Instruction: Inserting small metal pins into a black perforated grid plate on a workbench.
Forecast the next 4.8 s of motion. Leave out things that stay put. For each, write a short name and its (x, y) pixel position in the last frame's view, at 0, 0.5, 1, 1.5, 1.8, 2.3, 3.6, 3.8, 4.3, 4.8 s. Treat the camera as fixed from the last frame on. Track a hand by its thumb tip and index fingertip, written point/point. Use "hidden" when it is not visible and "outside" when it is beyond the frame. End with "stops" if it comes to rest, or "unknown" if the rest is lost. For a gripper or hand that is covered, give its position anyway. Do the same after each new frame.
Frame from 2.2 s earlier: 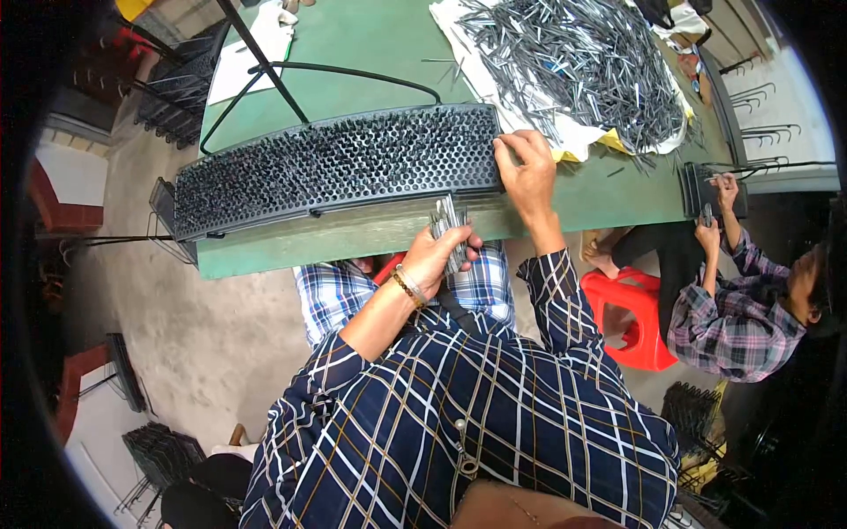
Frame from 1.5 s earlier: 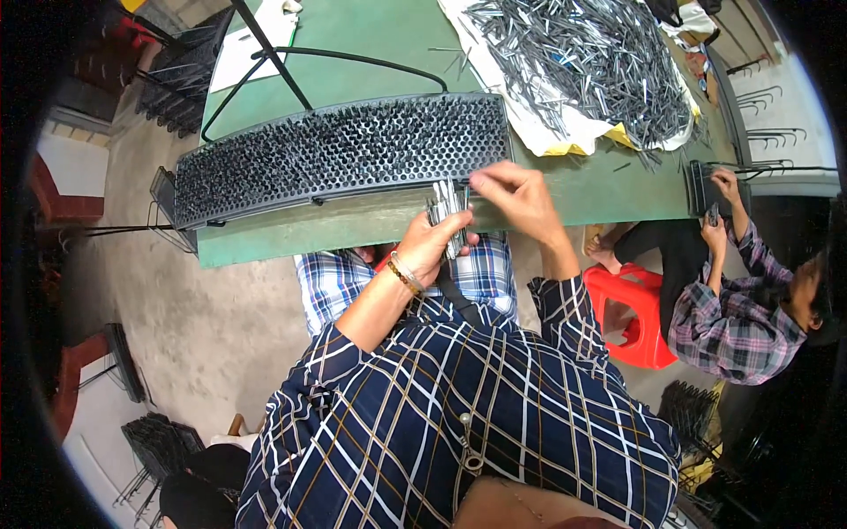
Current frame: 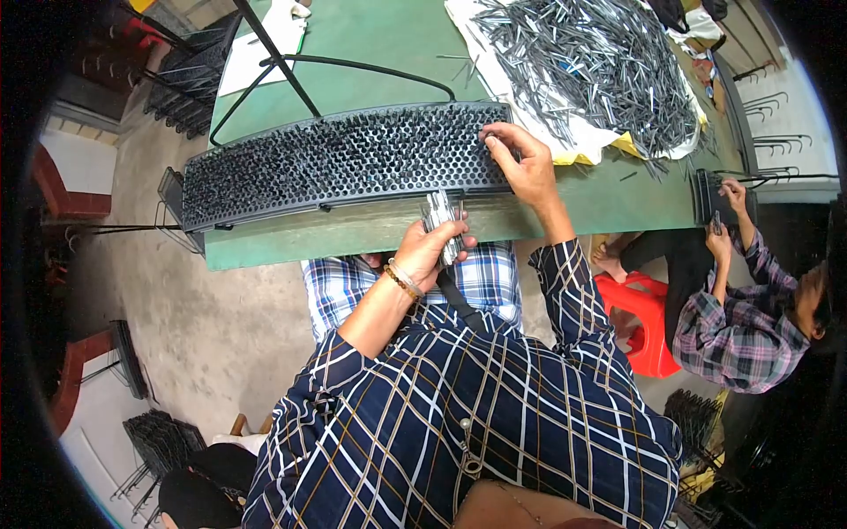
right hand: (491, 141)/(487, 130) (487, 151)/(483, 139) (479, 153)/(480, 142) (483, 158)/(487, 151) (478, 154)/(482, 148) (493, 148)/(494, 146) (508, 139)/(510, 133) (496, 143)/(498, 136) (493, 150)/(497, 143) (468, 200)/(468, 196)

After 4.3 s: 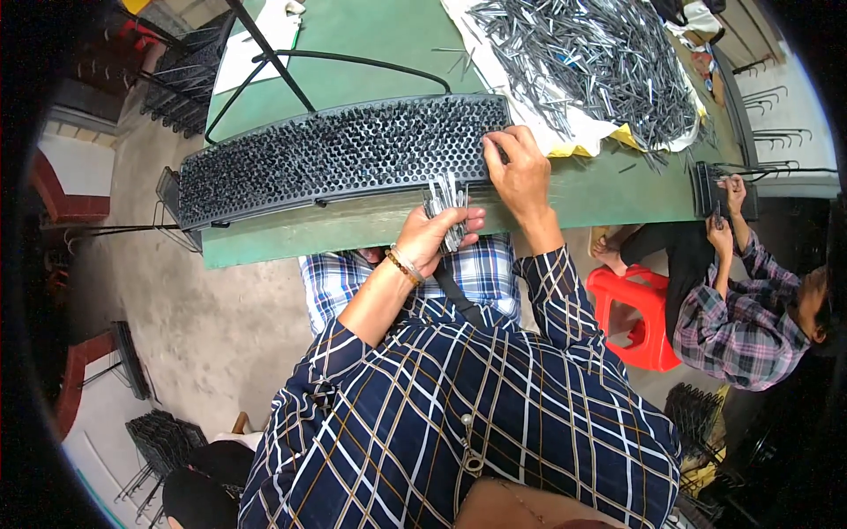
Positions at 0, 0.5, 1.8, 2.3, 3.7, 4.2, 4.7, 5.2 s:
left hand: (466, 210)/(471, 203) (466, 208)/(472, 200) (450, 210)/(454, 205) (453, 210)/(456, 205) (456, 208)/(465, 197) (463, 202)/(469, 196) (460, 207)/(463, 202) (462, 202)/(468, 197)
right hand: (490, 142)/(494, 135) (465, 193)/(465, 189) (460, 134)/(463, 131) (452, 139)/(456, 132) (454, 156)/(460, 152) (479, 127)/(481, 119) (465, 145)/(468, 136) (464, 183)/(461, 185)

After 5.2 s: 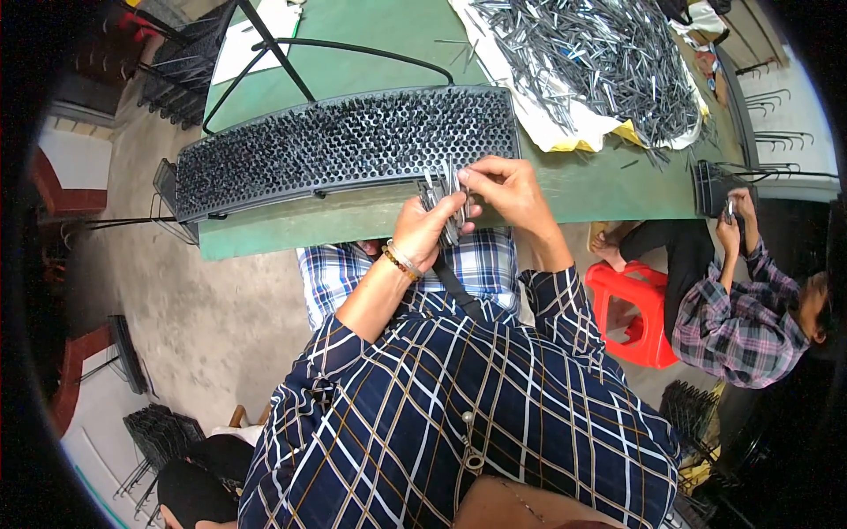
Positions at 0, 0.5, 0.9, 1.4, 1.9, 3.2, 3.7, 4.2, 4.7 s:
right hand: (465, 177)/(461, 179) (482, 129)/(488, 118) (475, 139)/(479, 130) (477, 154)/(478, 144) (472, 169)/(470, 161) (493, 137)/(494, 132) (496, 141)/(497, 132) (489, 138)/(491, 124) (487, 138)/(490, 131)

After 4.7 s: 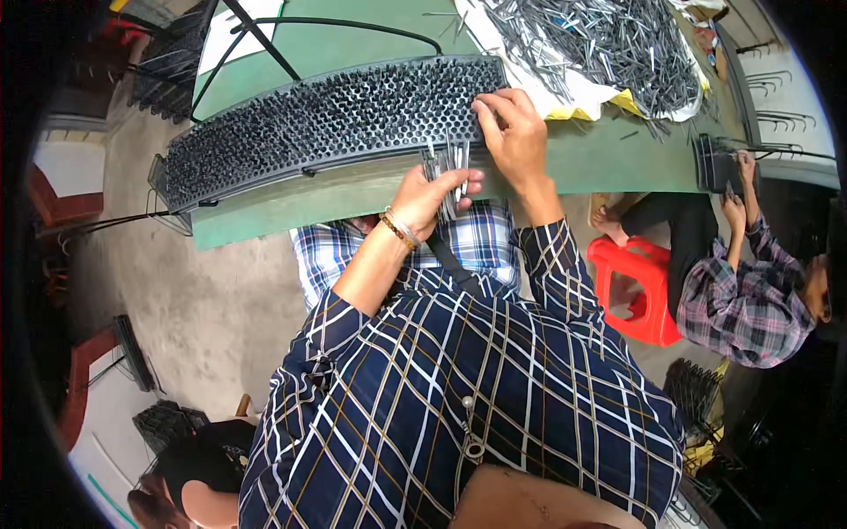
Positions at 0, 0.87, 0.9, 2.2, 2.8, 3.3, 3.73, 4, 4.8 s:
bundle of small metal pins: (446, 175) (447, 176) (449, 175) (452, 181) (450, 180) (455, 182) (454, 179) (450, 180) (427, 184)
left hand: (468, 172)/(471, 170) (472, 173)/(473, 165) (473, 174)/(474, 166) (476, 182)/(475, 173) (473, 180)/(471, 172) (480, 182)/(482, 175) (481, 179)/(481, 170) (476, 181)/(476, 173) (449, 177)/(454, 171)
right hand: (481, 107)/(483, 99) (511, 108)/(511, 99) (516, 99)/(517, 90) (497, 94)/(496, 82) (494, 100)/(493, 90) (495, 98)/(496, 90) (501, 96)/(502, 90) (491, 101)/(493, 93) (440, 101)/(437, 87)

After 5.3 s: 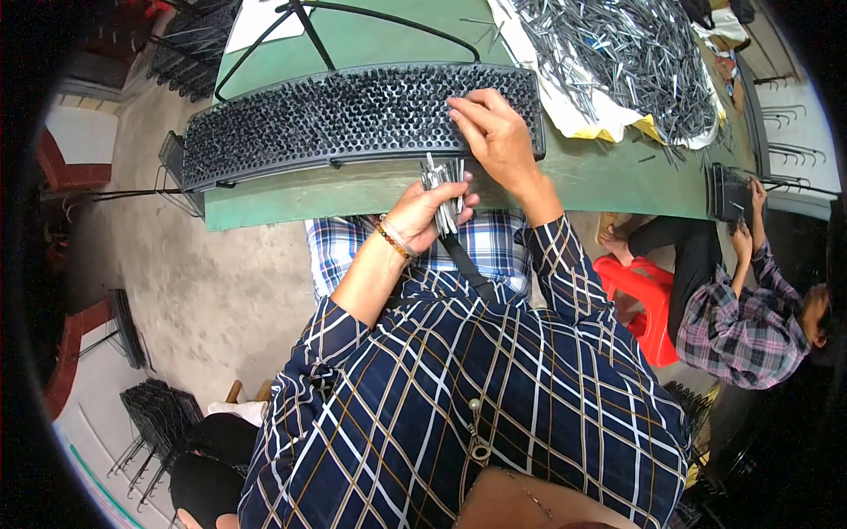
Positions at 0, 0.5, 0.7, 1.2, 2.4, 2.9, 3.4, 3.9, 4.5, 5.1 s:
right hand: (459, 116)/(455, 102) (462, 130)/(464, 122) (459, 152)/(460, 155) (481, 103)/(479, 95) (459, 110)/(465, 105) (459, 118)/(466, 110) (472, 151)/(469, 151) (486, 101)/(485, 95) stops

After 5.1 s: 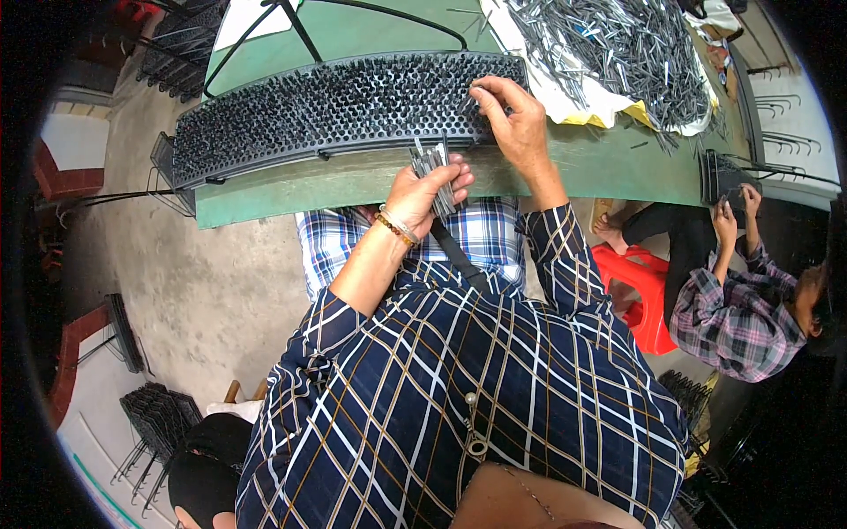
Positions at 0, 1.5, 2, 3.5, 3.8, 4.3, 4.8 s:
right hand: (478, 92)/(478, 83) (471, 96)/(471, 82) (434, 103)/(437, 91) (476, 98)/(477, 88) (476, 100)/(477, 90) (471, 104)/(473, 97) (471, 111)/(473, 100)

